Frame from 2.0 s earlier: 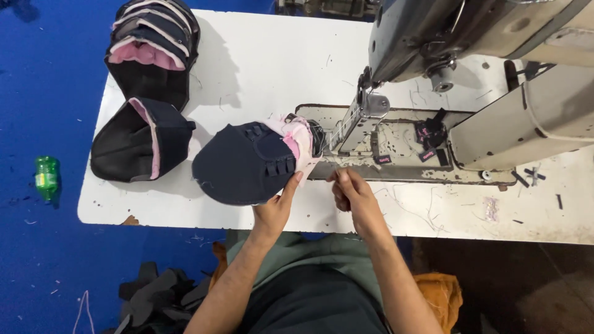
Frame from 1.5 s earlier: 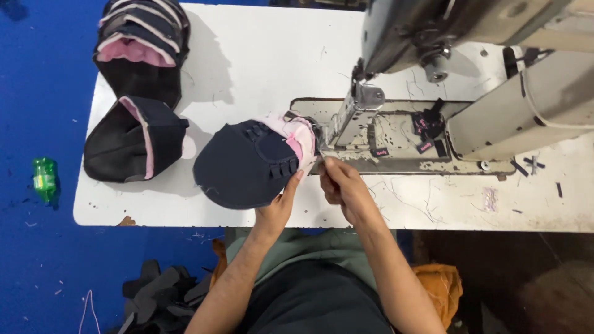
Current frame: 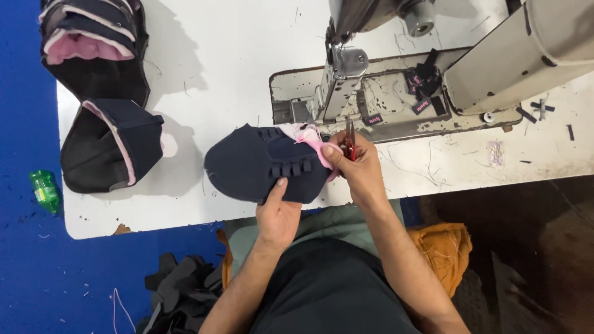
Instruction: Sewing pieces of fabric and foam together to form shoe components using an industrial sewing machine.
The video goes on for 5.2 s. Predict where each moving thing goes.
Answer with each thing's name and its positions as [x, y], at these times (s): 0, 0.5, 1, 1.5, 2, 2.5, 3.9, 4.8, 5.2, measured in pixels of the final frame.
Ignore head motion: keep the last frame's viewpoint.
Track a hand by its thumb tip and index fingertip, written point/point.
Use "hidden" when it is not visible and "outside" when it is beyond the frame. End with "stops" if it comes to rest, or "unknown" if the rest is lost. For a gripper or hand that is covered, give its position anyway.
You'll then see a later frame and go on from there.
navy shoe upper with pale pink lining: [271, 163] [262, 167] [272, 171] [265, 165] [267, 164] [256, 159] [279, 154] [272, 152] [288, 156]
red thread snips: [350, 141] [352, 149] [351, 138] [351, 149] [347, 189] [337, 197] [336, 180] [328, 178] [338, 173]
left hand: [285, 182]/[283, 159] [293, 189]/[292, 177] [301, 196]/[299, 183] [289, 192]/[287, 177] [289, 182]/[293, 161] [274, 170]/[278, 157] [265, 187]/[213, 173] [286, 175]/[280, 169] [288, 177]/[278, 174]
right hand: [326, 149]/[330, 151] [323, 153]/[331, 144] [331, 144]/[333, 149] [319, 158]/[324, 152] [323, 173]/[329, 162] [315, 187]/[318, 184] [305, 183]/[315, 154] [308, 186]/[312, 161] [312, 173]/[314, 174]

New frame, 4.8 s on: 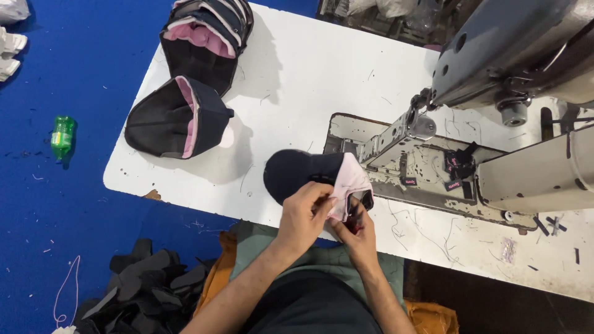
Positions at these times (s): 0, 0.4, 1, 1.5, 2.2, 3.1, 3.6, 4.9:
navy shoe upper with pale pink lining: [317, 178] [332, 185] [304, 213] [247, 95] hidden [437, 51] [437, 51] hidden
red thread snips: [355, 218] [370, 216] [397, 208] [419, 202] [416, 201] [432, 201] [428, 204] [434, 207]
left hand: [335, 200]/[331, 193] [336, 202]/[331, 197] [309, 191]/[292, 191] [221, 50]/[224, 47] [303, 173]/[304, 172] [343, 250]/[363, 244] unknown
right hand: [336, 219]/[345, 198] [347, 208]/[347, 210] [348, 216]/[344, 209] [401, 195]/[400, 190] [397, 194]/[394, 190] [427, 204]/[438, 188] [422, 206]/[424, 199] [449, 210]/[450, 204]

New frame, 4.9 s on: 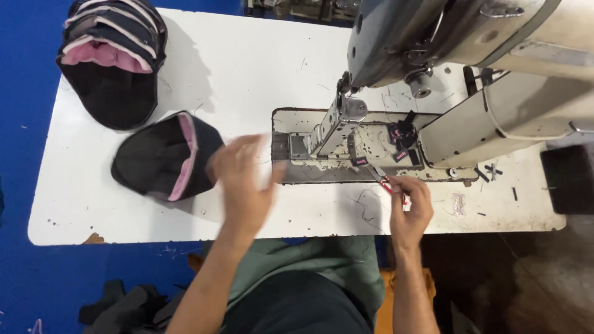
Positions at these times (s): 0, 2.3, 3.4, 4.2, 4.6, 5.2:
red thread snips: [387, 184] [393, 190] [393, 190] [333, 250] [346, 234] [407, 194]
left hand: [280, 162]/[258, 137] [330, 148]/[334, 144] [323, 232]/[327, 234] [332, 208]/[331, 204] [317, 218]/[316, 213] [333, 124]/[329, 118]

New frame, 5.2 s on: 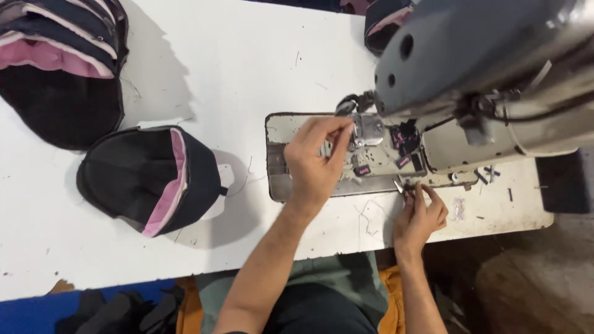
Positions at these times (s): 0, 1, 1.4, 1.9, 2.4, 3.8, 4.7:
navy shoe upper with pink laces: [150, 181] [150, 181] [150, 181] [150, 181] [150, 181] [261, 194] [281, 211]
red thread snips: [406, 189] [405, 194] [405, 194] [404, 192] hidden [417, 202] [417, 202]
left hand: [349, 128]/[347, 121] [347, 134]/[340, 125] [349, 136]/[340, 126] [353, 136]/[346, 125] [353, 132]/[350, 115] [227, 201]/[232, 200] [285, 197]/[258, 194]
right hand: [410, 201]/[414, 184] [406, 199]/[416, 190] [407, 197]/[416, 190] [406, 196]/[411, 190] [378, 124]/[382, 113] [337, 242]/[343, 218] [300, 222]/[316, 197]

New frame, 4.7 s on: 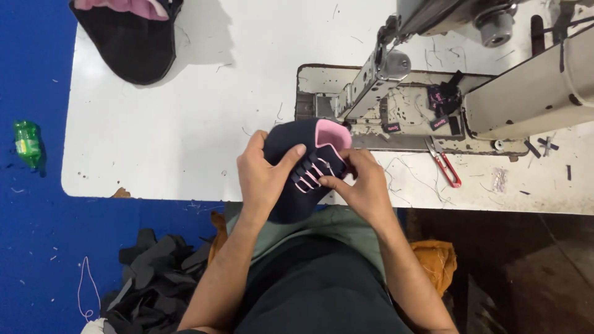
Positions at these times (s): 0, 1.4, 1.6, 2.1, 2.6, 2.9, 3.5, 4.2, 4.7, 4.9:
navy shoe upper with pink laces: [304, 167] [329, 86] [329, 86] [329, 86] [329, 86] [329, 86] [334, 68] [330, 71] stops
small black label with pink lettering: [392, 127] [410, 136] [406, 145] [340, 186] [332, 179] [329, 183] [380, 75] [383, 82] [380, 85] [377, 88]
left hand: [304, 146]/[281, 143] [288, 160]/[275, 149] [294, 180]/[286, 167] [335, 188]/[333, 182] [324, 182]/[325, 182] [326, 185]/[324, 184] [382, 76]/[370, 74] [382, 86]/[374, 83] [379, 85]/[373, 79] [379, 80]/[370, 75]
right hand: [321, 179]/[338, 156] [408, 138]/[410, 125] [411, 147]/[413, 140] [349, 179]/[350, 170] [339, 187]/[339, 187] [340, 185]/[340, 185] [377, 109]/[375, 90] [372, 108]/[371, 101] [378, 100]/[370, 98] [378, 101]/[368, 97]

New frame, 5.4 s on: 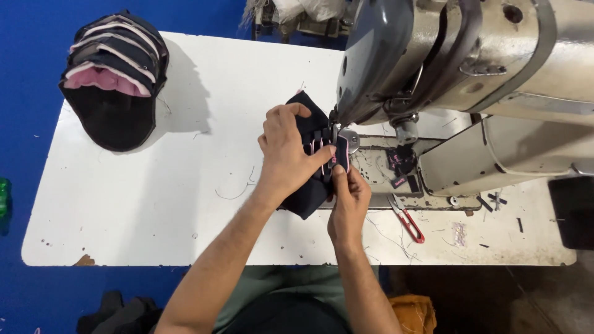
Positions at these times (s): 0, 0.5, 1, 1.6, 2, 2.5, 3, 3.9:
navy shoe upper with pink laces: [308, 153] [307, 153] [305, 151] [307, 147] [307, 147] [307, 149] [307, 145] [310, 135]
left hand: [331, 151]/[304, 111] [328, 150]/[305, 106] [328, 148]/[304, 104] [326, 150]/[302, 102] [327, 149]/[303, 101] [328, 152]/[303, 103] [323, 152]/[301, 99] [322, 136]/[299, 91]
right hand: [339, 166]/[328, 168] [337, 162]/[326, 165] [348, 132]/[352, 121] [345, 132]/[350, 116] [518, 159]/[567, 154] [475, 169]/[485, 161] [337, 160]/[335, 187] [367, 166]/[360, 159]

